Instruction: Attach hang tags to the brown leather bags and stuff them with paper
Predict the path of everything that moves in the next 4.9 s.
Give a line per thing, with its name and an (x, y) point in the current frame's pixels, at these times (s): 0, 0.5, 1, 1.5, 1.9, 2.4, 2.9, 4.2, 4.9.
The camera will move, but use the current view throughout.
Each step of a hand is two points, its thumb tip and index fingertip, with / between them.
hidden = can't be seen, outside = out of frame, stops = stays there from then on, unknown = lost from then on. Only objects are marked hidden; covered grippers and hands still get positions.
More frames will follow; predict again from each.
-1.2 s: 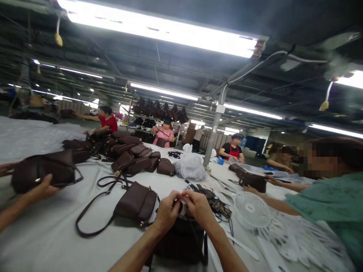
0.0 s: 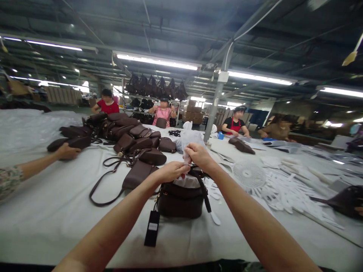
white paper strip: (187, 159) (182, 154) (154, 151) (133, 162) (141, 163) (170, 158) (186, 167) (181, 183) hidden
left hand: (190, 167)/(186, 178) (187, 165)/(180, 175) (164, 158)/(159, 167) (150, 164)/(148, 169) (147, 159)/(150, 162) (181, 167)/(181, 177) (181, 167)/(184, 169) (192, 210)/(184, 200) unknown
right hand: (185, 151)/(184, 154) (187, 145)/(186, 145) (212, 184)/(210, 183) (202, 176)/(201, 175) (195, 177)/(193, 177) (200, 174)/(205, 149) (192, 176)/(188, 162) (193, 190)/(186, 192) (191, 194)/(185, 198)

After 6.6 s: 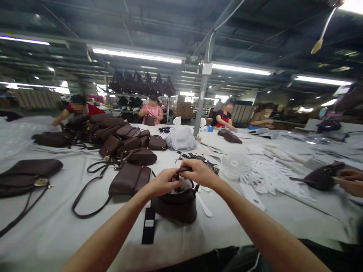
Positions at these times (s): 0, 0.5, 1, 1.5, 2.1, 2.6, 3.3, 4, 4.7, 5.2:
brown leather bag: (176, 202) (171, 197) (172, 198) (177, 200) (179, 199) (174, 202) (173, 208) (174, 204) (183, 212) (192, 224)
black hang tag: (149, 225) (149, 225) (149, 225) (149, 225) (149, 225) (149, 225) hidden hidden (144, 213) hidden
left hand: (181, 181)/(183, 179) (156, 171)/(161, 172) (155, 176)/(155, 174) (187, 190)/(188, 194) (187, 191)/(193, 186) (186, 191)/(189, 193) (171, 178)/(174, 181) (181, 186)/(181, 188) (174, 184)/(177, 186) (180, 193)/(177, 196)
right hand: (184, 173)/(183, 173) (188, 184)/(188, 184) (191, 189)/(189, 186) (194, 189)/(193, 187) (194, 188)/(196, 186) (193, 200)/(196, 183) (183, 197)/(185, 197) (184, 200)/(186, 193) (189, 201)/(192, 202) (207, 207)/(208, 205)

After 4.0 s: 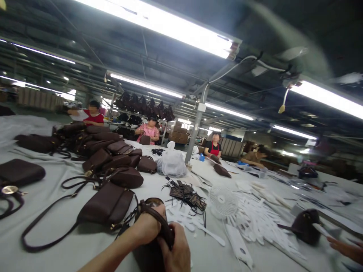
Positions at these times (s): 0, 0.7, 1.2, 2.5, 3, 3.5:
brown leather bag: (152, 242) (159, 254) (168, 271) (167, 250) (165, 238) (164, 228)
left hand: (164, 219)/(163, 221) (156, 215)/(159, 217) (161, 227)/(156, 231) (155, 255)/(163, 232) unknown
right hand: (163, 238)/(167, 228) (168, 240)/(172, 242) (188, 251)/(190, 248) (167, 246)/(167, 241) unknown

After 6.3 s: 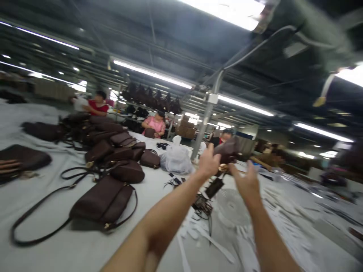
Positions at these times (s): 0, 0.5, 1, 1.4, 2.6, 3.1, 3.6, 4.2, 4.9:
brown leather bag: (103, 203) (109, 206) (107, 227) (116, 242) hidden hidden (134, 233) (140, 237) (140, 237)
left hand: (219, 160)/(219, 151) (121, 184)/(114, 178) (99, 208)/(100, 208) (86, 271)/(97, 246) unknown

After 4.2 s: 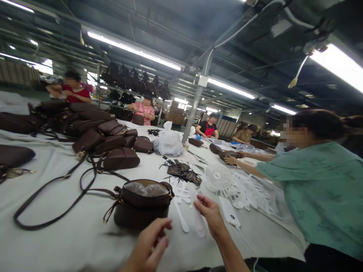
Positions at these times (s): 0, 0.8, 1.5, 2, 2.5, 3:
brown leather bag: (143, 206) (143, 206) (143, 206) (142, 211) (145, 219) (146, 214)
white paper strip: (200, 219) (196, 217) (159, 253) (141, 213) (152, 228) (149, 216)
left hand: (163, 241)/(168, 226) (185, 208)/(188, 214) (158, 241)/(161, 245) (112, 196)/(120, 203) (128, 171)/(127, 165) (103, 161)/(104, 156)
right hand: (194, 202)/(194, 198) (212, 215)/(214, 218) unknown

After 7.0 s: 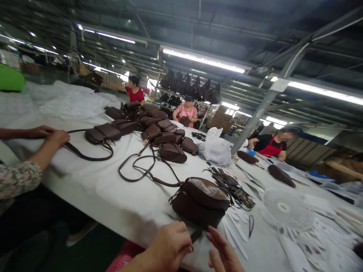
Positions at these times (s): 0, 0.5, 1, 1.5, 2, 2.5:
brown leather bag: (201, 202) (193, 204) (199, 206) stops
black hang tag: (196, 235) (188, 213) (197, 196) (198, 197) (192, 200) (193, 196)
left hand: (189, 248)/(187, 254) (173, 193)/(178, 195) (182, 185)/(186, 187) (183, 185)/(185, 187) (172, 178)/(175, 180) (177, 177)/(178, 177)

